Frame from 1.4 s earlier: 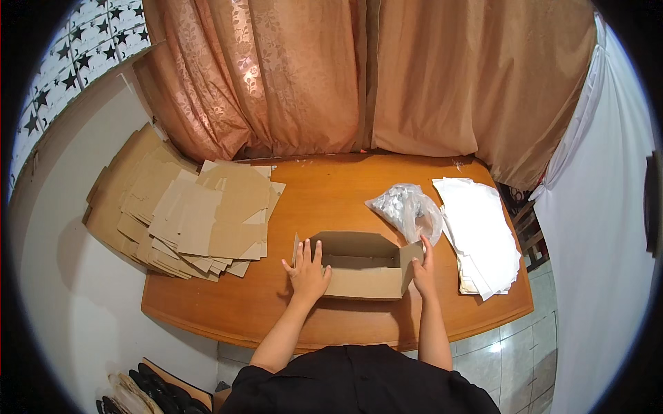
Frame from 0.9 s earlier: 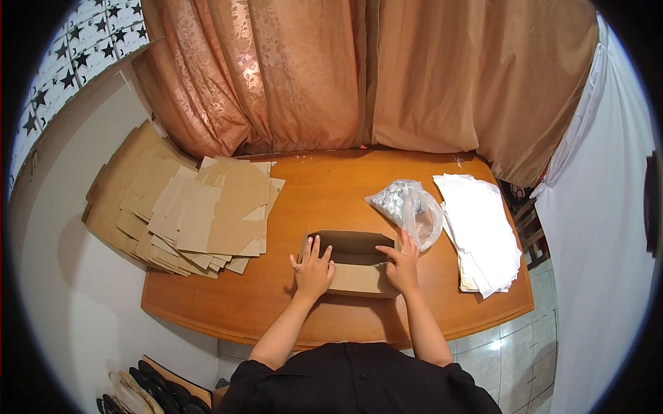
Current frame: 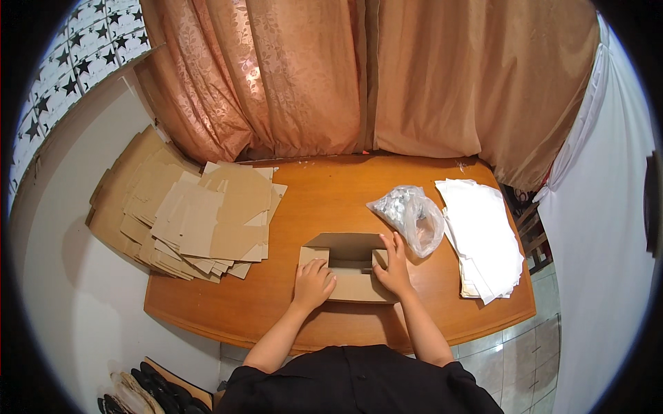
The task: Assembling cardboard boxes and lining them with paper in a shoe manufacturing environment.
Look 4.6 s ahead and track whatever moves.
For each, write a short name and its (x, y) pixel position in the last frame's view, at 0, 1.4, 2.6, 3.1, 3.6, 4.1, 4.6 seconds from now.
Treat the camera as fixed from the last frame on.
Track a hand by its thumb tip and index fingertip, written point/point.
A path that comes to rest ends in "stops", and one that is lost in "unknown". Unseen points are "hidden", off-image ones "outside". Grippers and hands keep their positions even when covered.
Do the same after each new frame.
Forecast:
brown cardboard shoe box: (350, 269) (353, 279) (360, 276) (356, 261) (360, 260) (360, 254) (360, 254)
white paper sheet: (483, 236) (483, 236) (483, 236) (483, 236) (483, 234) (469, 262) (469, 251)
left hand: (334, 279)/(330, 272) (329, 274)/(307, 244) (311, 299)/(318, 278) (334, 312)/(332, 308) (341, 306)/(338, 298) (427, 292)/(436, 268) (403, 260)/(400, 257)
right hand: (374, 265)/(384, 234) (381, 277)/(397, 256) (407, 309)/(408, 283) (437, 276)/(447, 262) (479, 273)/(480, 272) (494, 294)/(487, 294) (495, 293)/(527, 278)

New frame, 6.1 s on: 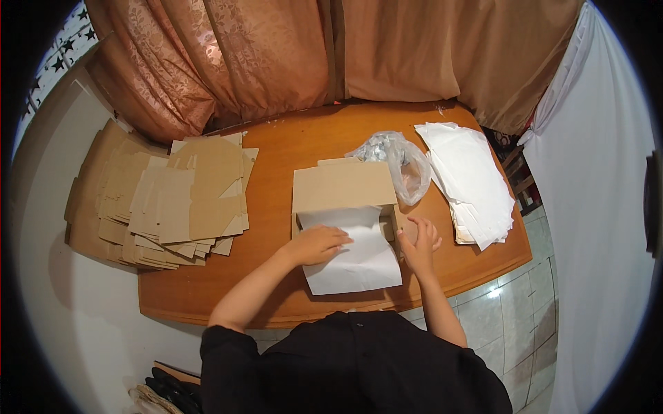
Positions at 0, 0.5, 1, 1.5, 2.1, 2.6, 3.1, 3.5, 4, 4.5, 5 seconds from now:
brown cardboard shoe box: (345, 202) (345, 202) (345, 202) (345, 202) (345, 202) (345, 202) (343, 214) (343, 240) (346, 234) (348, 229) (347, 226)
white paper sheet: (350, 252) (360, 236) (355, 239) (355, 239) (356, 234) (350, 242) (337, 247) (337, 247) hidden hidden hidden
small silica gel packet: hidden hidden hidden hidden (421, 178) (352, 240) (352, 240) hidden hidden hidden hidden
left hand: (338, 244)/(347, 236) (348, 253)/(358, 241) (344, 253)/(343, 252) (340, 226)/(341, 215) (333, 237)/(336, 233) (334, 255)/(335, 251) (302, 253)/(301, 240) (302, 251)/(261, 226) (322, 264)/(284, 226) (318, 254)/(306, 231) (316, 250)/(307, 226)
right hand: (400, 233)/(410, 220) (415, 237)/(424, 225) (417, 198)/(421, 188) (407, 171)/(406, 166) (416, 176)/(416, 171) (368, 210)/(373, 190) (404, 167)/(411, 163) (391, 229)/(398, 211) (373, 262)/(406, 226) (377, 256)/(394, 237) (376, 254)/(392, 238)

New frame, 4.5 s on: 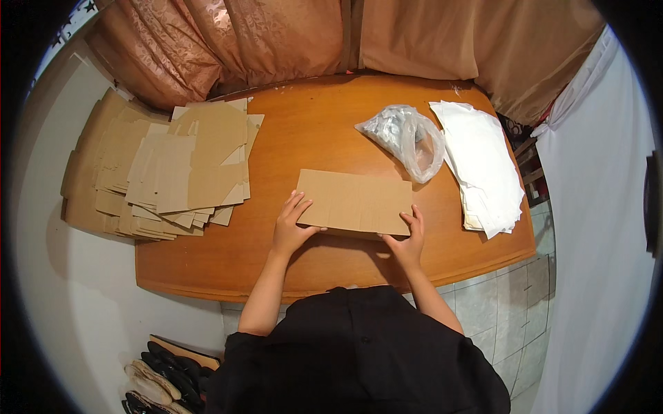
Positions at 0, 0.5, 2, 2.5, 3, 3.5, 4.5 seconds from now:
brown cardboard shoe box: (354, 203) (354, 200) (328, 223) (196, 334) hidden hidden hidden
left hand: (322, 228)/(311, 203) (319, 223)/(311, 198) (322, 264)/(309, 245) (224, 374)/(204, 356) unknown
right hand: (383, 234)/(402, 215) (382, 232)/(400, 216) (361, 256)/(371, 230) (268, 359)/(245, 320) outside unknown

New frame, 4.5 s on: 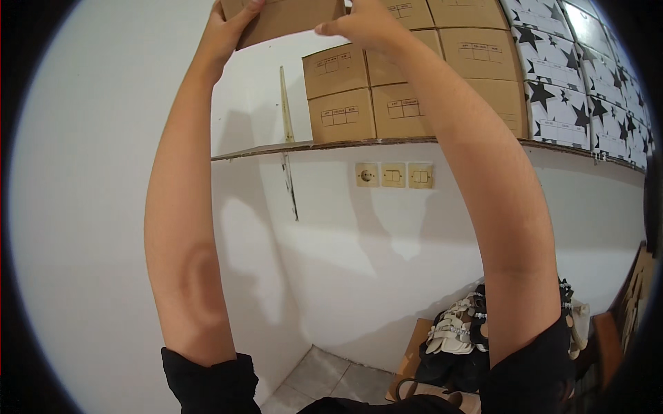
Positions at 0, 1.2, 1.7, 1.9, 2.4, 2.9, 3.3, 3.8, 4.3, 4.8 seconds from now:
brown cardboard shoe box: (290, 19) (343, 35) (328, 26) (328, 26) hidden hidden hidden hidden hidden hidden
left hand: outside (292, 41)/(297, 38) (351, 354)/(375, 346) (418, 399)/(436, 388) unknown
right hand: (318, 27)/outside (345, 66)/(354, 28) (471, 348)/(479, 336) (500, 395)/(510, 387) unknown

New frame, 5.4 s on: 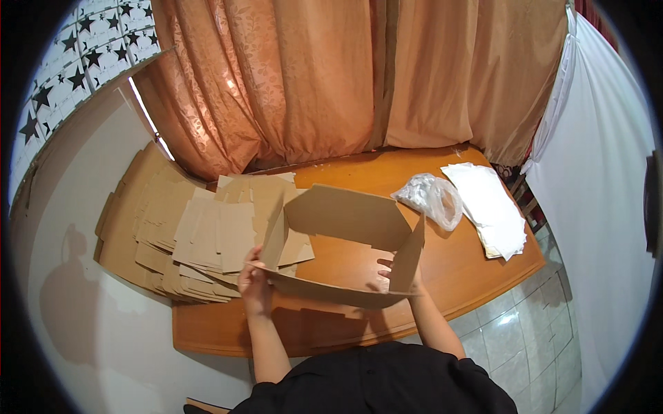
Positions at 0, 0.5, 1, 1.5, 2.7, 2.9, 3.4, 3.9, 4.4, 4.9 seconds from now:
brown cardboard shoe box: (342, 246) (393, 262) (397, 266) (397, 278) (401, 264) (402, 266) (402, 270) (402, 271) (404, 273) (400, 276)
left hand: (254, 268)/(260, 262) (323, 238)/(337, 238) (343, 245)/(355, 247) (337, 244)/(343, 245) (359, 265)/(345, 246) (362, 276)/(363, 263) (376, 280)/(374, 266) (373, 272)/(366, 255) (375, 248)/(373, 241) (377, 263)/(359, 237)
right hand: (408, 246)/(393, 244) (459, 246)/(442, 249) (442, 252)/(432, 257) (455, 260)/(451, 257) (445, 272)/(440, 247) (440, 271)/(441, 245) (439, 267)/(448, 249) (434, 274)/(455, 251) (434, 276)/(443, 258) (433, 274)/(447, 260)

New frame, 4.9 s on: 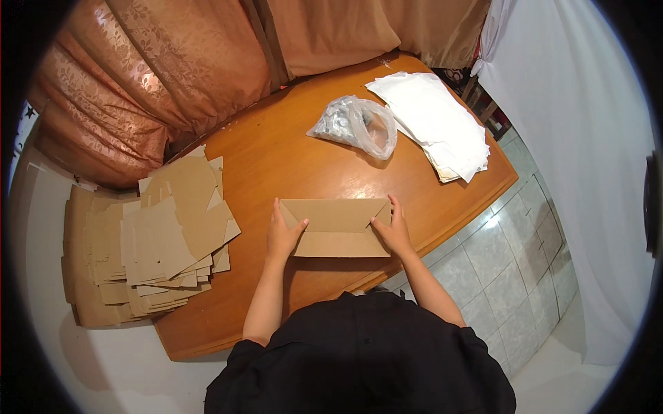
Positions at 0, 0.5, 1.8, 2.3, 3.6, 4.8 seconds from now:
brown cardboard shoe box: (337, 227) (335, 225) (337, 216) (331, 213) (333, 210) (281, 220)
white paper sheet: (432, 122) (432, 122) (432, 122) (432, 122) (444, 113) (334, 219)
left hand: (304, 220)/(276, 196) (280, 206)/(281, 208) (337, 259)/(327, 232) (338, 255)/(324, 229) (383, 192)/(366, 181) (303, 247)/(301, 253)
right hand: (374, 217)/(389, 196) (393, 199)/(389, 199) (349, 253)/(351, 224) (344, 236)/(348, 216) (444, 160)/(441, 161) (380, 218)/(381, 193)

